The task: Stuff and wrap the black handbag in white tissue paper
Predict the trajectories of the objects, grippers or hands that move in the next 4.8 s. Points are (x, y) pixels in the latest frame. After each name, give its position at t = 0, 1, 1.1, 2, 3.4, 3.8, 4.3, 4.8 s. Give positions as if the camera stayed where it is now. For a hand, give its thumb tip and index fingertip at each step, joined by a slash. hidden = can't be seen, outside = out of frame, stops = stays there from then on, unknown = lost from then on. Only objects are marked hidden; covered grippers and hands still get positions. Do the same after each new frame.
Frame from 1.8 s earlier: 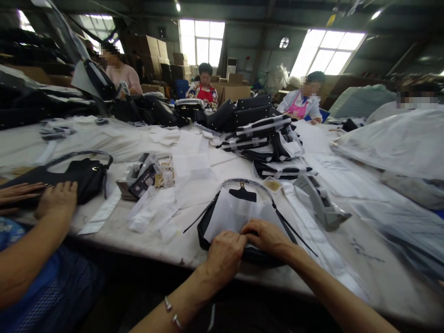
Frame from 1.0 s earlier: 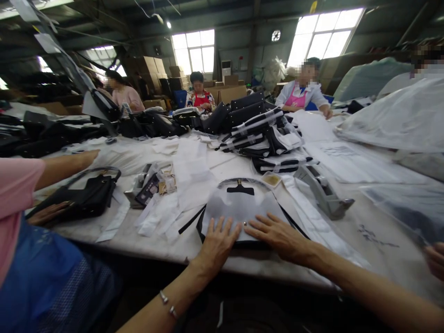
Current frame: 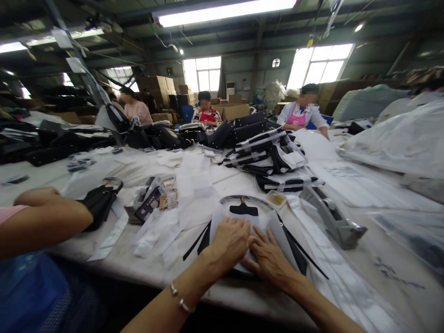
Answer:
black handbag with gold clasp: (248, 240) (243, 242) (243, 242) (251, 244) (250, 243) (251, 243) (248, 251) (249, 250)
white tissue paper sheet: (246, 234) (246, 239) (244, 239) (246, 249) (247, 250) (249, 249) (245, 255) (245, 255)
left hand: (250, 242)/(247, 232) (249, 257)/(248, 227) (249, 257)/(249, 228) (252, 237)/(242, 231) (237, 220)/(233, 209) (235, 221)/(234, 211) (232, 232)/(241, 230) (238, 239)/(247, 244)
right hand: (241, 262)/(239, 236) (218, 236)/(222, 214) (223, 243)/(223, 223) (241, 243)/(238, 229) (246, 224)/(253, 232) (252, 221)/(256, 229) (260, 231)/(254, 236) (248, 232)/(256, 238)

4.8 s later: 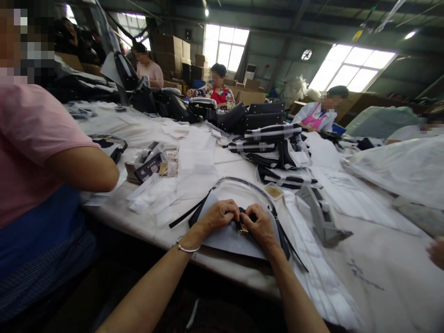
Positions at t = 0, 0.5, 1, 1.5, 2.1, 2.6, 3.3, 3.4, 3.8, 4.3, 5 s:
left hand: (231, 216)/(239, 222) (235, 226)/(245, 237) (237, 254)/(243, 241) (236, 256)/(244, 236) (236, 256)/(246, 233) (241, 254)/(246, 237) (238, 255)/(243, 243) stops
right hand: (242, 212)/(248, 219) (244, 213)/(247, 219) (241, 215)/(245, 220) (241, 214)/(245, 218) (244, 211)/(246, 214) (244, 212)/(243, 214) (240, 231)/(233, 233) (241, 231)/(235, 236) (242, 230)/(243, 235) (243, 233)/(245, 238) (247, 228)/(249, 232)

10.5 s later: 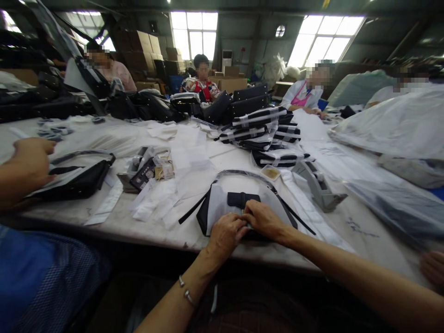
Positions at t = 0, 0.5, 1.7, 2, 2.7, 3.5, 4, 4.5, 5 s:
left hand: (247, 228)/(248, 226) (246, 220)/(246, 223) (244, 216)/(245, 215) (241, 214)/(243, 214) (241, 217)/(242, 217) (238, 218)/(242, 208) (234, 218)/(239, 205) (233, 218)/(239, 207) (233, 217)/(240, 209)
right hand: (246, 213)/(246, 215) (248, 218)/(246, 215) (252, 208)/(245, 200) (252, 217)/(242, 203) (250, 215)/(246, 216) (247, 221)/(253, 222) (246, 220)/(248, 221) (246, 219)/(247, 217) (248, 215)/(252, 214)

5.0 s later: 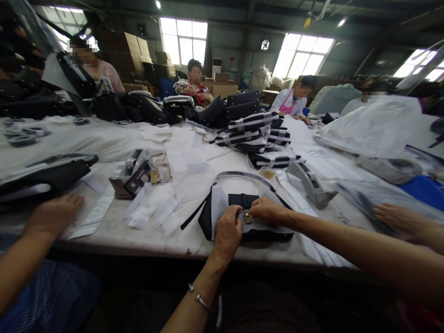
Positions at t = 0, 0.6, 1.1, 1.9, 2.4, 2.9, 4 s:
left hand: (236, 219)/(243, 211) (243, 222)/(250, 224) (244, 222)/(249, 225) (243, 221)/(249, 225) (238, 223)/(248, 224) (240, 219)/(244, 215) (246, 220)/(249, 222)
right hand: (251, 216)/(254, 215) (247, 214)/(247, 213) (247, 216)/(247, 213) (251, 210)/(245, 211) (252, 213)/(254, 216) (250, 214)/(247, 218) (251, 209)/(250, 211)

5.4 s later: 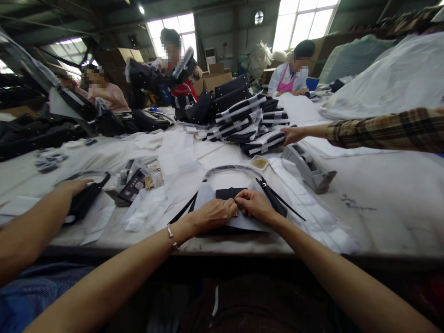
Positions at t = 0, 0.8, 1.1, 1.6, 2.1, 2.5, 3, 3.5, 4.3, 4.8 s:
left hand: (232, 211)/(231, 213) (226, 211)/(229, 212) (226, 212)/(228, 215) (230, 215)/(232, 206) (228, 199)/(229, 202) (228, 202)/(230, 204) (228, 206)/(233, 207) (230, 207)/(233, 208) (232, 215)/(232, 211) (208, 238)/(215, 219)
right hand: (237, 200)/(236, 202) (234, 214)/(234, 214) (233, 214)/(235, 216) (229, 202)/(236, 206) (231, 196)/(238, 200) (233, 196)/(241, 198) (288, 258)/(303, 267) (310, 275)/(319, 281) (219, 222)/(219, 205) (245, 229)/(224, 215)

